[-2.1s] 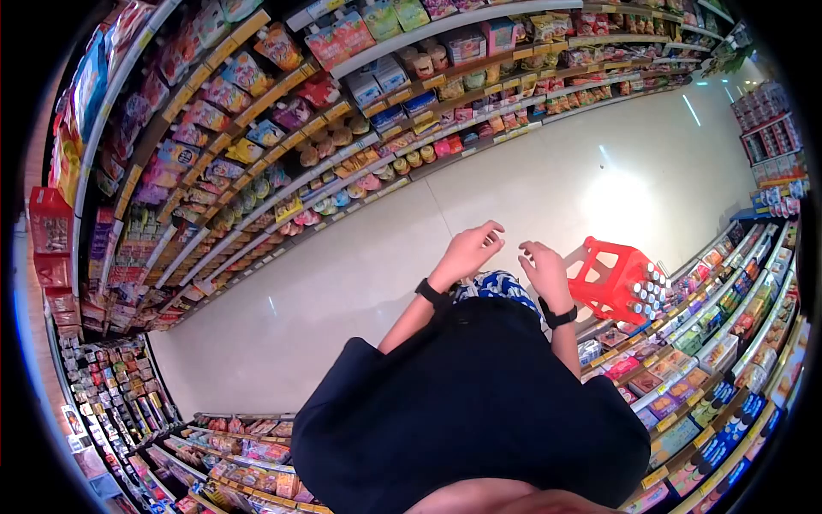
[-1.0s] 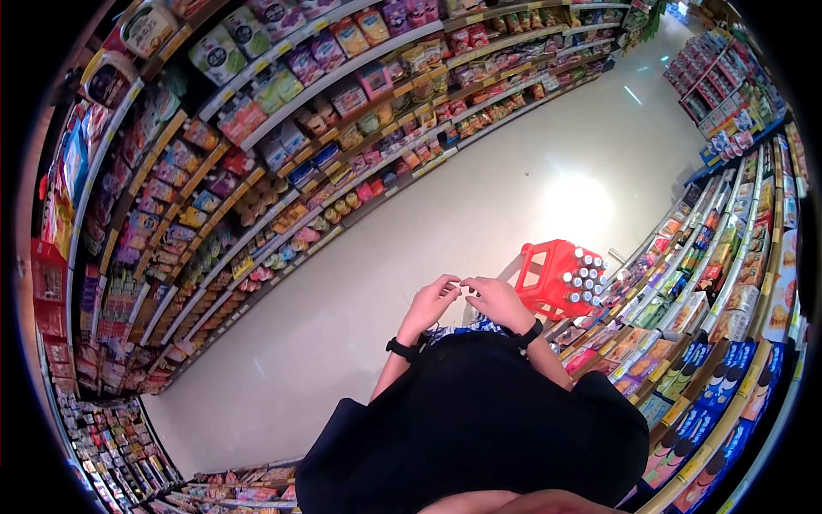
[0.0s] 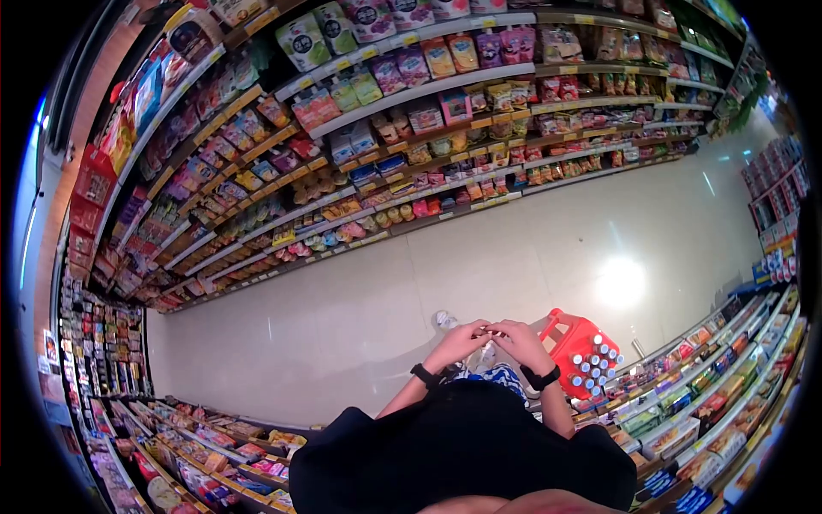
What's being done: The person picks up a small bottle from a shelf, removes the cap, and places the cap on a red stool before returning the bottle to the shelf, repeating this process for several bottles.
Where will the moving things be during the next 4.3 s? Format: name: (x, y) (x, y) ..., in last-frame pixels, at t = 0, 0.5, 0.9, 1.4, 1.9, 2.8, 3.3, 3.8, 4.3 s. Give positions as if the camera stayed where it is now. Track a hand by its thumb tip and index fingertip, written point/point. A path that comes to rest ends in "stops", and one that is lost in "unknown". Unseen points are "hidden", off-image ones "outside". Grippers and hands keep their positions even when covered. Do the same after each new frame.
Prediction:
left hand: (490, 334)/(491, 326) (458, 281)/(458, 278) (416, 249)/(415, 250) (401, 214)/(401, 214) (369, 215)/(370, 215) (266, 277)/(268, 282) (278, 307)/(284, 310) (367, 328)/(374, 328) (479, 355)/(485, 355)
right hand: (494, 336)/(489, 329) (461, 284)/(455, 279) (421, 251)/(413, 247) (404, 204)/(395, 206) (369, 206)/(366, 212) (262, 273)/(264, 277) (269, 304)/(275, 310) (353, 322)/(364, 330) (474, 365)/(483, 367)

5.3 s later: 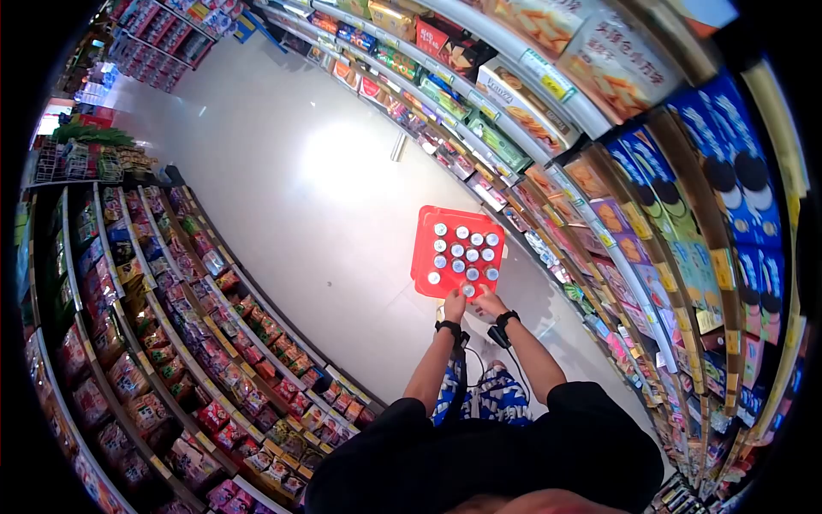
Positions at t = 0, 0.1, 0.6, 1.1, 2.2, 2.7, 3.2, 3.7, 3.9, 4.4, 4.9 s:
small white-capped bottle: (469, 290) (469, 286) (484, 317) (563, 409) (665, 491) (706, 485) hidden hidden hidden hidden hidden
left hand: (464, 295)/(461, 289) (467, 288)/(466, 284) (475, 311)/(473, 309) (540, 380)/(534, 377) (648, 473)/(655, 468) (694, 467)/(701, 464) (717, 444)/(722, 437) (718, 435)/(720, 430) (716, 436)/(717, 430) (704, 455)/(709, 452) (650, 487)/(654, 482)
right hand: (468, 298)/(478, 282) (464, 291)/(471, 277) (479, 316)/(481, 310) (545, 395)/(556, 389) (651, 477)/(655, 477) (695, 470)/(698, 470) (709, 459)/(715, 457) (705, 456)/(713, 452) (704, 456)/(712, 452) (701, 461)/(706, 459) (654, 485)/(655, 483)

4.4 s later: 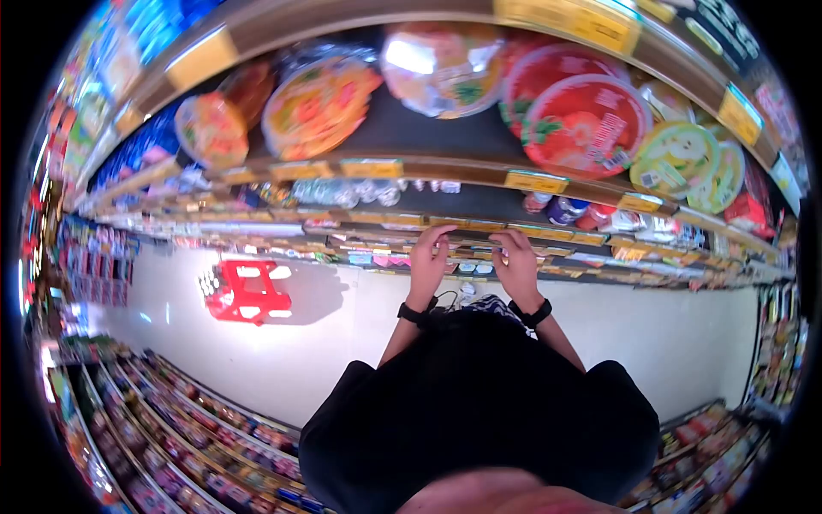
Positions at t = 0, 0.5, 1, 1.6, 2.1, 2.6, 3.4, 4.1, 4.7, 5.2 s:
small white-capped bottle: (203, 304) (203, 304) (203, 304) (203, 304) (203, 304) (203, 304) (202, 316) (269, 338) (355, 327) (455, 233)
left hand: (446, 241)/(453, 226) (324, 354)/(326, 345) (269, 392)/(267, 385) (199, 363)/(200, 359) (176, 330)/(178, 327) (201, 308)/(202, 309) (205, 316)/(208, 319) (268, 333)/(271, 332) (347, 334)/(363, 320) (457, 248)/(461, 222)
right hand: (496, 252)/(494, 239) (347, 352)/(342, 347) (271, 380)/(269, 378) (195, 351)/(195, 349) (187, 323)/(188, 322) (198, 306)/(203, 299) (196, 318)/(199, 312) (257, 342)/(265, 341) (345, 331)/(359, 331) (446, 268)/(466, 260)

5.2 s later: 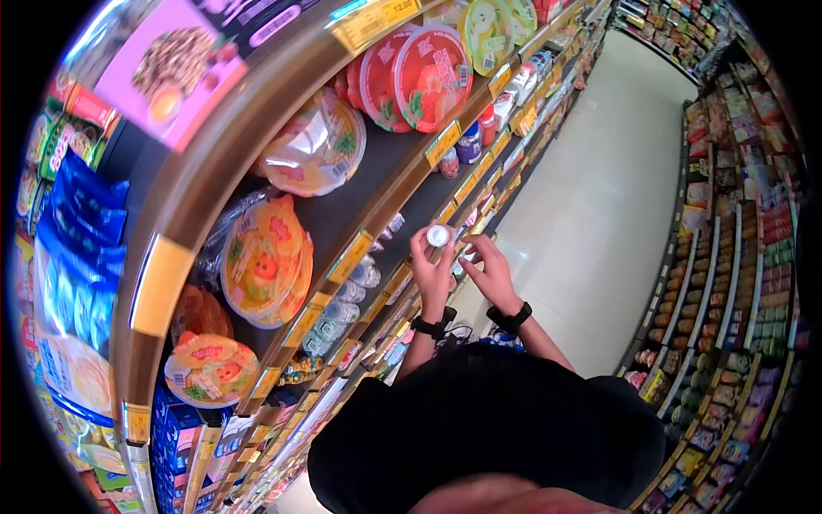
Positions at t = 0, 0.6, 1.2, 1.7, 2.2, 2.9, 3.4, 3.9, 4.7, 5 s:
left hand: (451, 243)/(432, 228) (428, 178)/(419, 175) (423, 169)/(421, 167) (417, 208)/(421, 205) (421, 190)/(424, 185) (423, 172)/(421, 167) (436, 175)/(414, 176) (483, 307)/(471, 305) (465, 472)/(460, 469) (413, 504)/(411, 501)
right hand: (462, 261)/(464, 241) (460, 158)/(448, 142) (443, 154)/(434, 145) (445, 156)/(442, 153) (447, 156)/(440, 153) (452, 167)/(445, 162) (475, 174)/(452, 165) (485, 290)/(477, 295) (437, 442)/(434, 443) (397, 472)/(393, 471)

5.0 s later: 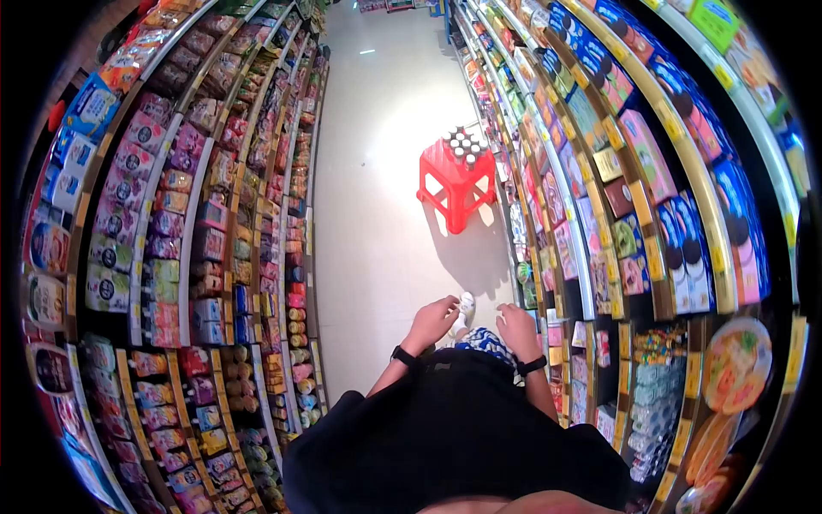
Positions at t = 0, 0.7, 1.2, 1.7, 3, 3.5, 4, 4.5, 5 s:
small white-capped bottle: (470, 161) (470, 161) (470, 160) (467, 171) (544, 443) (588, 495) (621, 510) (617, 511) (614, 508)
left hand: (459, 309)/(459, 302) (459, 169)/(462, 173) (468, 160)/(465, 165) (466, 171)/(468, 175) (539, 433)/(553, 434) (583, 493)/(598, 494) (615, 513)/(628, 507) outside/(623, 509) (610, 509)/(622, 503)
right hand: (499, 317)/(501, 310) (478, 182)/(479, 180) (469, 152)/(476, 147) (465, 157)/(469, 152) (543, 441)/(550, 452) (592, 498)/(596, 508) outside outside (588, 504)/(592, 501)

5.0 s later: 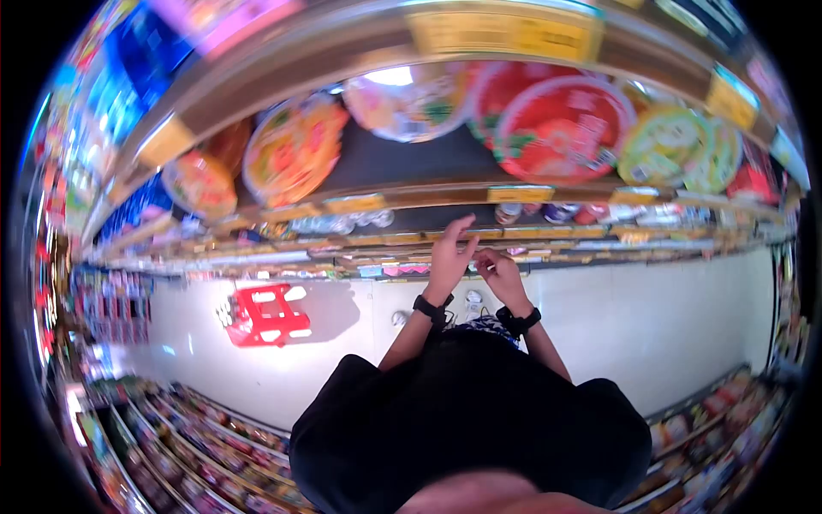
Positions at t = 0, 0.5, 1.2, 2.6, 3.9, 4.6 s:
small white-capped bottle: hidden hidden hidden (228, 320) (268, 359) (341, 356)
left hand: (479, 237)/(472, 217) (314, 317)/(312, 308) (246, 361)/(246, 358) (226, 321)/(231, 320) (265, 358)/(264, 355) (340, 363)/(343, 352)
right hand: (478, 264)/(477, 257) (340, 308)/(336, 304) (252, 353)/(253, 351) (227, 321)/(229, 317) (271, 360)/(275, 357) (349, 359)/(355, 355)

